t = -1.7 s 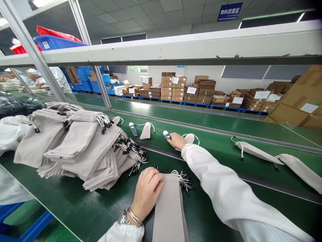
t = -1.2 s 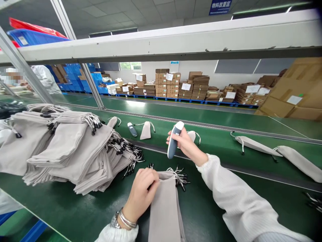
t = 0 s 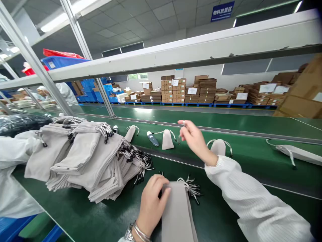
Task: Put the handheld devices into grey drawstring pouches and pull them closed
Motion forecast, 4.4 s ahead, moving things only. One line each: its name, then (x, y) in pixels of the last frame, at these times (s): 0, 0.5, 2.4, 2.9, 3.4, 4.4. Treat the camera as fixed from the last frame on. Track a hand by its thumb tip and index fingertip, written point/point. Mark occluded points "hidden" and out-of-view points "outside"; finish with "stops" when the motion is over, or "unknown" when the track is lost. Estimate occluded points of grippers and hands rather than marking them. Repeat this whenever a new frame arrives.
blue and white handheld device: (115, 129) (115, 129) (115, 129) (115, 129) (115, 129) (150, 137)
grey drawstring pouch: (176, 214) (175, 193) (164, 188) (171, 192) (219, 177) (296, 154)
grey drawstring pouch: hidden hidden hidden (167, 204) (167, 204) (172, 199)
left hand: (167, 188)/(170, 186) (171, 195)/(169, 199) (185, 183)/(174, 182) (138, 171)/(142, 171) (165, 193)/(171, 188) (166, 193)/(167, 194)
right hand: (182, 127)/(178, 124) (156, 143)/(159, 144) unknown

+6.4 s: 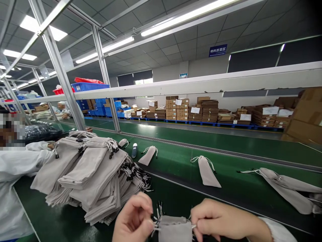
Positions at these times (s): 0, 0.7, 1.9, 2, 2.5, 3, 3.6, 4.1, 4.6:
blue and white handheld device: (134, 151) (134, 151) (134, 151) (134, 151) (134, 151) (155, 159) hidden hidden hidden
grey drawstring pouch: (175, 230) (229, 165) (262, 184) (262, 184) (262, 184) hidden hidden hidden hidden
grey drawstring pouch: hidden (175, 236) (175, 236) (175, 236) (175, 231) (169, 226) (173, 227) (173, 216) hidden
left hand: (144, 208)/(142, 206) (166, 213)/(170, 216) (162, 227)/(165, 231) (164, 224)/(165, 233) (170, 224)/(165, 231) (173, 232)/(173, 233) (174, 221)/(171, 222) (146, 199)/(144, 203) (171, 221)/(175, 228)
right hand: (195, 229)/outside (229, 155)/(226, 148) (190, 193)/(187, 194) (190, 192)/(187, 194) (173, 178)/(170, 177) (161, 163)/(163, 163) (175, 202)/(167, 197) unknown

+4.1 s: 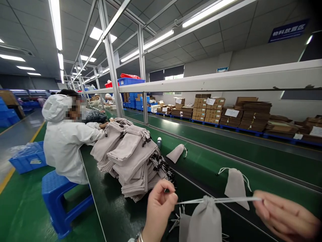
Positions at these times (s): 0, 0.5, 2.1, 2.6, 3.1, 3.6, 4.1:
blue and white handheld device: (159, 143) (159, 143) (159, 143) (159, 143) (159, 143) (198, 159) (223, 182)
grey drawstring pouch: (205, 222) hidden outside stops
grey drawstring pouch: (184, 229) (184, 229) (184, 229) (184, 229) (184, 229) (184, 229) outside
left hand: (175, 192)/(172, 195) (197, 224)/(201, 233) (202, 229)/(206, 235) unknown

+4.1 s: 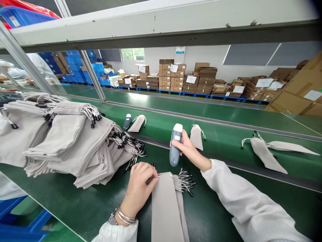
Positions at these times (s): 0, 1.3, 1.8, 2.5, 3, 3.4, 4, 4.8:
blue and white handheld device: (127, 122) (127, 122) (127, 122) (147, 125) hidden hidden hidden hidden
grey drawstring pouch: (165, 208) (188, 158) (204, 139) stops
grey drawstring pouch: hidden (171, 214) (171, 214) (167, 198) (169, 214) (165, 203) (168, 186) (186, 175)
left hand: (155, 176)/(155, 181) (156, 174)/(156, 170) (162, 181)/(162, 188) (159, 181)/(162, 188) (168, 184)/(163, 188) (161, 169)/(157, 173) (138, 157)/(132, 157) (178, 168)/(177, 165)
right hand: (171, 140)/(175, 134) (215, 125)/(212, 132) (162, 132)/(160, 126) (150, 129)/(151, 125) (168, 162)/(172, 137) (172, 170)/(167, 167) (184, 159)/(179, 162) (213, 140)/(213, 148)

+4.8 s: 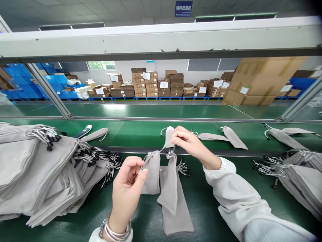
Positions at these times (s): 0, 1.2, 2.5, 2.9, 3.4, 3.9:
grey drawstring pouch: (151, 173) (251, 131) stops
small stack of grey pouches: (176, 205) (179, 193) (177, 193) (173, 198) (153, 199) (155, 225)
bundle of grey pouches: hidden outside outside outside (254, 160) (161, 180)
left hand: (145, 169)/(144, 167) (177, 214)/(189, 205) (171, 171)/(170, 164) (167, 178)/(163, 176) (145, 181)/(142, 171) (155, 198)/(153, 188)
right hand: (172, 138)/(174, 145) (182, 156)/(181, 160) (278, 163)/(282, 154) outside (250, 150)/(248, 139) (148, 167)/(151, 164)

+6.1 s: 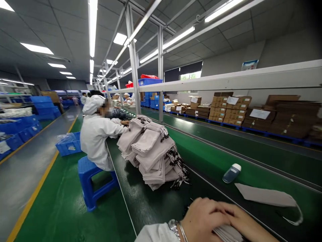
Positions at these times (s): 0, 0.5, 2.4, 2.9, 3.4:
blue and white handheld device: (232, 173) (246, 177) hidden hidden hidden
grey drawstring pouch: hidden outside (249, 226) (291, 219) outside
small stack of grey pouches: (227, 234) outside stops
left hand: outside/(230, 223) (211, 217)/(220, 229) (262, 226)/(229, 207) (220, 196)/(223, 203) outside
right hand: (218, 204)/(215, 208) (239, 172)/(249, 171) unknown

